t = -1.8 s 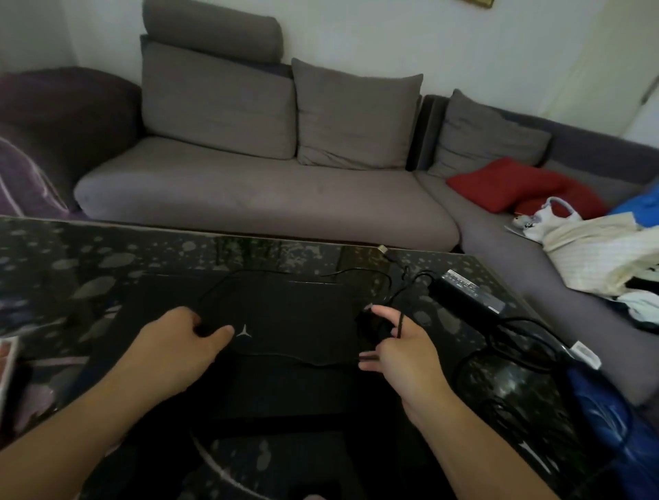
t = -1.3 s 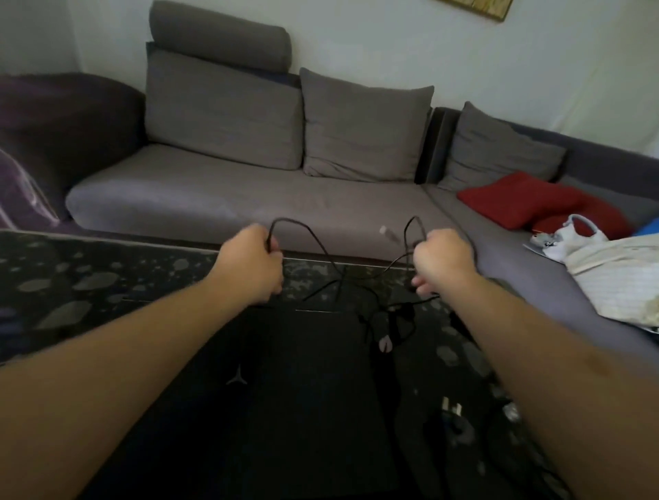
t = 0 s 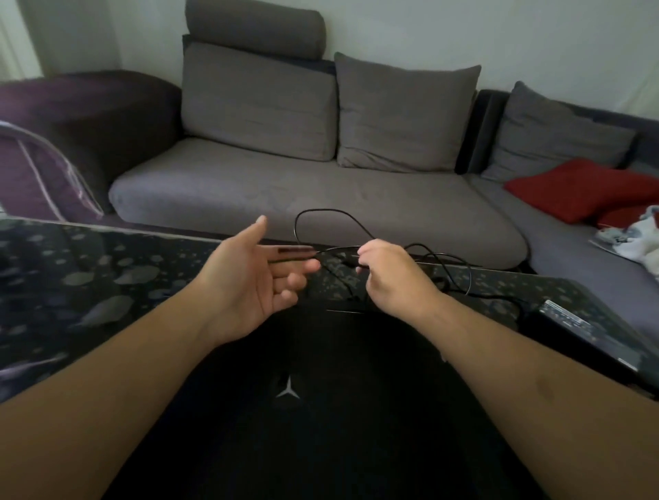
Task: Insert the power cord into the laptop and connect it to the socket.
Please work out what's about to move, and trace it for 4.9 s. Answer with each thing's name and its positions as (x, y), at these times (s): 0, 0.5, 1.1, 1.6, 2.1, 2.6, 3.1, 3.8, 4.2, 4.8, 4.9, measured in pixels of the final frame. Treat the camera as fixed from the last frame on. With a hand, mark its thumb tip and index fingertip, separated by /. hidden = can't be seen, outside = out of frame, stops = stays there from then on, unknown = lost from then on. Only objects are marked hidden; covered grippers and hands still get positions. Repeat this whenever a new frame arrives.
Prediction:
black laptop: (290, 397) (290, 397) (290, 397) (288, 396) (265, 448) outside outside outside (278, 412) (285, 393) (283, 393)
black power cord with adapter: (582, 340) (587, 342) (544, 335) (544, 335) (306, 153) (276, 134) (236, 140) (218, 140) (266, 185) (580, 336) (583, 336)
left hand: (273, 220)/(321, 257) (295, 258)/(307, 276) (259, 323)/(224, 288) (249, 311)/(215, 274) (227, 323)/(165, 206) (168, 443)/(62, 248) (180, 411)/(81, 238) (183, 399)/(88, 236) (234, 303)/(199, 229) (248, 320)/(228, 287) (252, 321)/(230, 299)
right hand: (375, 276)/(363, 278) (307, 262)/(294, 276) (306, 264)/(304, 280) (296, 237)/(294, 265) (297, 162)/(273, 197) (266, 146)/(265, 163) (221, 163)/(223, 171) (188, 184)/(196, 198) (269, 195)/(250, 160) (376, 289)/(376, 286) (390, 295)/(384, 280)

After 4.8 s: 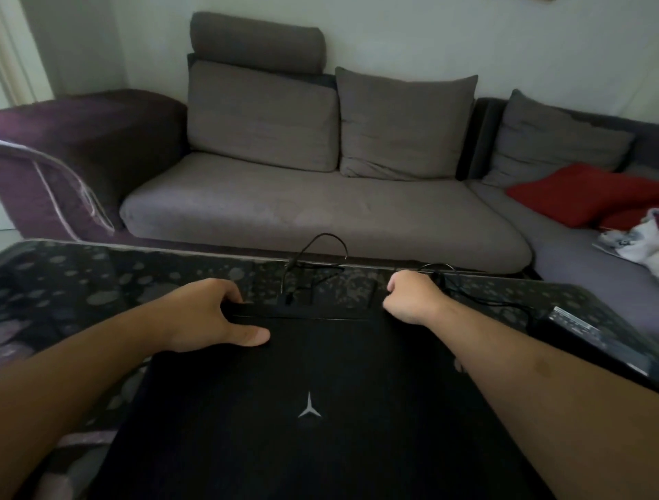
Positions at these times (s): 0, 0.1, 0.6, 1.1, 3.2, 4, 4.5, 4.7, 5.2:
black laptop: (309, 407) (306, 408) (333, 330) stops
black power cord with adapter: (592, 345) (594, 345) (597, 344) (579, 326) outside outside outside outside (639, 332)
left hand: (273, 338)/(249, 305) (278, 339)/(252, 316) (282, 341)/(260, 313) (305, 349)/(268, 316) outside outside outside (637, 392)/(618, 383) outside
right hand: (390, 302)/(388, 299) (403, 307)/(396, 292) (441, 300)/(434, 299) (451, 303)/(437, 306) outside outside outside outside outside

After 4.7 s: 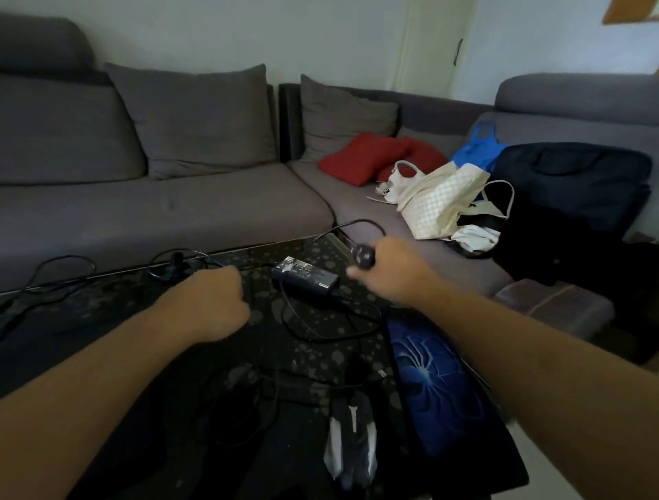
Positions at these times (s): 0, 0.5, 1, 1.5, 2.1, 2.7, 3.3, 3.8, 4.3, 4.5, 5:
black power cord with adapter: (306, 279) (302, 259) (288, 264) (317, 270) (345, 281) (365, 287) (470, 377) (369, 286) (376, 291) (374, 290) (365, 290)
left hand: (233, 305)/(236, 303) (320, 285)/(318, 285) (376, 269)/(383, 256) (490, 356)/(491, 313) outside/(638, 482) outside outside outside/(559, 490) outside/(629, 480) outside/(618, 473) outside/(592, 469)
right hand: (350, 270)/(363, 267) (366, 264)/(363, 260) (464, 235)/(472, 219) (657, 405)/outside outside/(629, 488) outside outside outside outside outside outside

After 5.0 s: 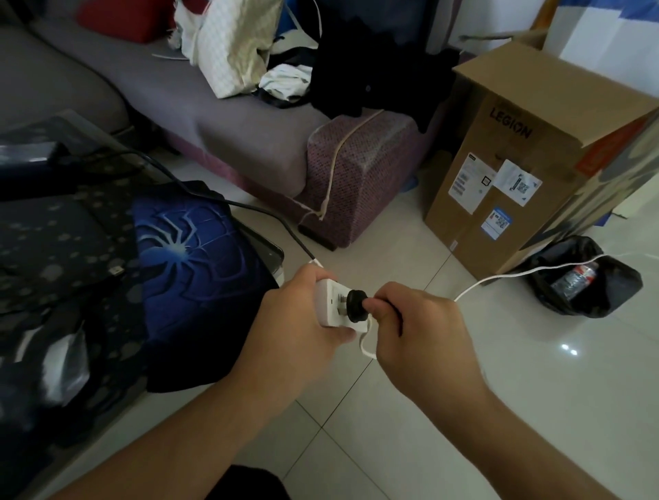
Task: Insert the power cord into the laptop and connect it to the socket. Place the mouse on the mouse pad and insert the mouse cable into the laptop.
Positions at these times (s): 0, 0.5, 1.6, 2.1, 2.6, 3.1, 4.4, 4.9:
black power cord with adapter: (31, 165) (18, 166) (21, 165) (30, 162) (49, 160) (21, 168) stops
white power strip: (340, 306) (334, 317) (335, 324) (341, 345) (326, 394) (335, 367) hidden hidden
black and silver wired mouse: (46, 363) (46, 363) (46, 363) (46, 363) (46, 363) (46, 363) (46, 363) outside
left hand: (358, 330)/(338, 279) (354, 346)/(336, 288) (353, 354)/(337, 295) (335, 371)/(326, 327) (316, 415)/(310, 379) (283, 398)/(290, 380) outside outside
right hand: (374, 298)/(377, 317) (367, 305)/(373, 329) (349, 324)/(353, 323) (377, 359)/(367, 362) (339, 417)/(338, 381) (341, 380)/(351, 357) outside/(1, 365) outside

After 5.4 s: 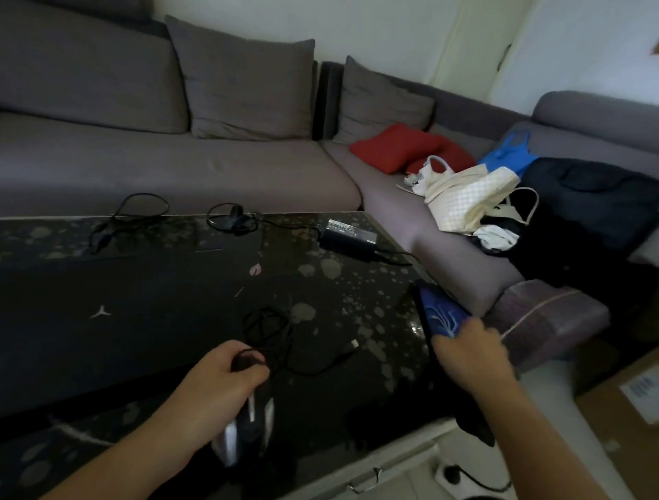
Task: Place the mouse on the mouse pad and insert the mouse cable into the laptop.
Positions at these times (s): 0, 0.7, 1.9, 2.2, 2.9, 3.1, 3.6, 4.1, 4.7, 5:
black and silver wired mouse: (245, 418) hidden (233, 428) (233, 428) (233, 428) (233, 428) (233, 428) (244, 408) (372, 332) (370, 334)
blue spider mouse pad: (448, 330) (483, 324) (428, 358) (390, 349) (399, 349) (393, 359) (420, 360) stops
left hand: (268, 369)/(272, 363) (265, 406)/(268, 395) (389, 399)/(399, 398) (335, 365)/(330, 346) (307, 260)/(315, 261) (310, 256)/(319, 255) (278, 238)/(278, 218) (245, 228)/(248, 218) (260, 220)/(258, 214) (262, 239)/(261, 233)
right hand: (436, 339)/(463, 338) (505, 287)/(490, 283) (446, 296)/(427, 292) (411, 288)/(400, 276) (424, 322)/(463, 314) (431, 322)/(457, 320) (252, 362)/(294, 344) (258, 410)/(270, 342) (362, 338)/(380, 319) (359, 343)/(377, 311)

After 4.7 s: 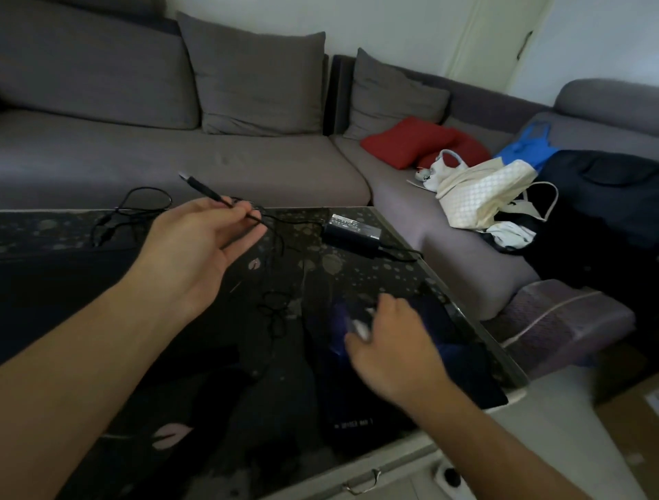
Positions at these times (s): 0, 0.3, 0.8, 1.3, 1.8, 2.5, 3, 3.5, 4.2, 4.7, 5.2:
black and silver wired mouse: (366, 330) (365, 331) (378, 337) (380, 343) stops
blue spider mouse pad: (412, 356) (412, 356) (412, 356) (400, 372) (404, 367) (392, 320) stops
left hand: (244, 212)/(241, 205) (248, 232)/(246, 225) (258, 239)/(256, 231) (246, 237)/(244, 233) (237, 241)/(235, 238) (260, 267)/(258, 260) (312, 234)/(320, 232) (216, 263)/(218, 239) (210, 270)/(208, 244) stops
right hand: (353, 335)/(374, 317) (352, 341)/(373, 308) (365, 349)/(390, 327) (436, 330)/(457, 333) (443, 311)/(442, 308) (252, 228)/(241, 238) (359, 131)/(333, 125) (264, 262)/(255, 259) (244, 272)/(238, 271) stops

